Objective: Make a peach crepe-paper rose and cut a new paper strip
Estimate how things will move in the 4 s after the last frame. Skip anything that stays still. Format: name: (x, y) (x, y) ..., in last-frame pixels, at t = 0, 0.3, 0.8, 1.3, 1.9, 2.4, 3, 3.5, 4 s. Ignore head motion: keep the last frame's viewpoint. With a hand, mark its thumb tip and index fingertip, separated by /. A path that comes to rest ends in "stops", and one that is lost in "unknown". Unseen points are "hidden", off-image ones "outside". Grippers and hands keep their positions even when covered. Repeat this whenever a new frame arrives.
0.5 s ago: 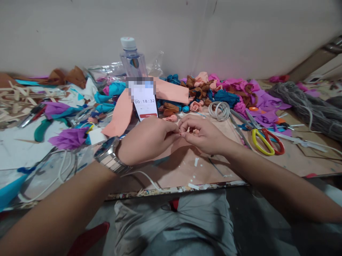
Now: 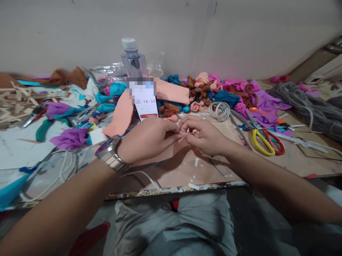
peach crepe-paper strip: (167, 150) (165, 147) (165, 138) (172, 147) (172, 143) (173, 145) stops
left hand: (183, 135)/(178, 140) (178, 135)/(172, 136) (163, 127)/(165, 129) (179, 136)/(176, 139) (173, 133)/(171, 136) (175, 134)/(173, 139) (179, 137)/(176, 140) (180, 136)/(177, 138) (180, 138)/(172, 143)
right hand: (185, 135)/(184, 138) (187, 131)/(188, 134) (189, 132)/(188, 135) (183, 136)/(182, 140) (191, 123)/(198, 130) (182, 138)/(182, 137) (182, 138)/(182, 140) (184, 135)/(185, 140) (182, 137)/(181, 140)

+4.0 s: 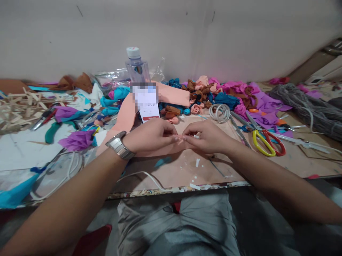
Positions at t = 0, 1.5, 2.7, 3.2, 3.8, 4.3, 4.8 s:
left hand: (181, 139)/(174, 144) (170, 137)/(173, 135) (178, 135)/(176, 143) (178, 135)/(174, 141) (182, 136)/(177, 141) (182, 135)/(175, 139) (184, 135)/(176, 139)

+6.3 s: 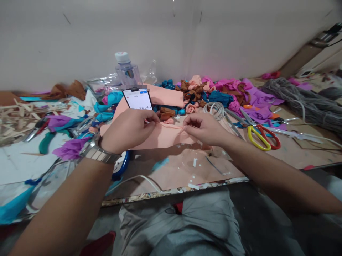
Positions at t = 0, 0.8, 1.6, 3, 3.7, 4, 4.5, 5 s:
peach crepe-paper strip: (168, 136) (172, 142) (170, 145) (163, 152) (165, 152) (170, 144) (172, 141) (172, 142)
left hand: (154, 123)/(158, 125) (173, 133)/(171, 136) (180, 136)/(172, 142) (173, 136)/(173, 144) (174, 135)/(172, 141) (176, 134)/(171, 140) stops
right hand: (186, 128)/(185, 131) (183, 133)/(181, 137) (178, 135)/(178, 138) (176, 138)/(175, 139) (178, 136)/(177, 138) (179, 134)/(178, 137) (179, 131)/(179, 134) (180, 129)/(180, 133)

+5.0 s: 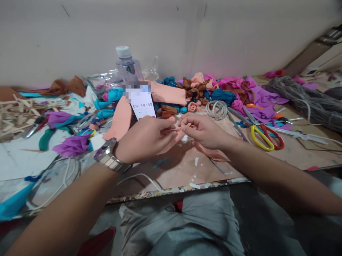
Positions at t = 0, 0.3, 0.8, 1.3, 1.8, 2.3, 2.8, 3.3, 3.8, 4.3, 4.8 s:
peach crepe-paper strip: (174, 140) (173, 140) (172, 138) (171, 144) (169, 145) (169, 146) stops
left hand: (181, 134)/(171, 138) (174, 131)/(169, 136) (170, 129)/(167, 134) (173, 133)/(169, 138) (171, 136)/(169, 140) (168, 140)/(174, 141) (174, 139)/(171, 144) (177, 132)/(173, 143) (174, 139)/(171, 143) (175, 134)/(172, 143) (175, 135)/(171, 142)
right hand: (182, 128)/(182, 132) (183, 126)/(184, 130) (185, 116)/(182, 124) (178, 131)/(178, 133) (179, 135)/(177, 136) (181, 134)/(176, 135) (181, 135)/(177, 136) (180, 135)/(176, 136) (179, 136)/(175, 138) (179, 136)/(175, 139) (178, 135)/(176, 135)

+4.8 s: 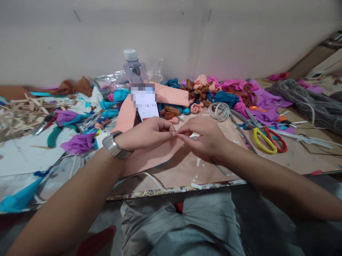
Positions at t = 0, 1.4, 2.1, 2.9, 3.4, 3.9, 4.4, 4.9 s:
peach crepe-paper strip: (171, 148) (182, 144) (178, 142) (176, 140) (185, 141) (179, 140) stops
left hand: (178, 135)/(174, 142) (183, 134)/(177, 138) (174, 133)/(168, 139) (158, 133)/(160, 135) (181, 136)/(181, 135) (164, 134)/(168, 137) (175, 137)/(176, 135) (178, 133)/(173, 137)
right hand: (181, 135)/(179, 135) (184, 134)/(183, 137) (190, 130)/(190, 132) (190, 130)/(189, 131) (187, 133)/(187, 135) (185, 132)/(185, 134) stops

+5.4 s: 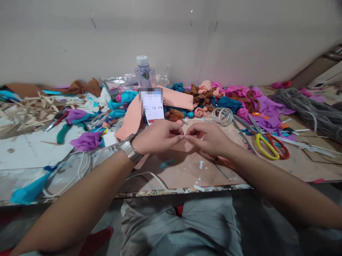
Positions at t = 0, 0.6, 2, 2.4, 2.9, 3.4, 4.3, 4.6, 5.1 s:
peach crepe-paper strip: (184, 145) (185, 144) (181, 138) (181, 135) (180, 136) (179, 134) (181, 146) stops
left hand: (184, 137)/(183, 140) (186, 138)/(181, 144) (166, 126)/(174, 127) (166, 127)/(175, 124) (170, 124)/(168, 123) (156, 120)/(163, 120) (183, 138)/(183, 144) (183, 138)/(180, 145) (188, 136)/(182, 145)
right hand: (186, 137)/(187, 139) (187, 137)/(186, 138) (192, 132)/(190, 132) (193, 131)/(191, 131) (192, 131)/(191, 131) (192, 131)/(192, 130) (189, 137)/(185, 138) stops

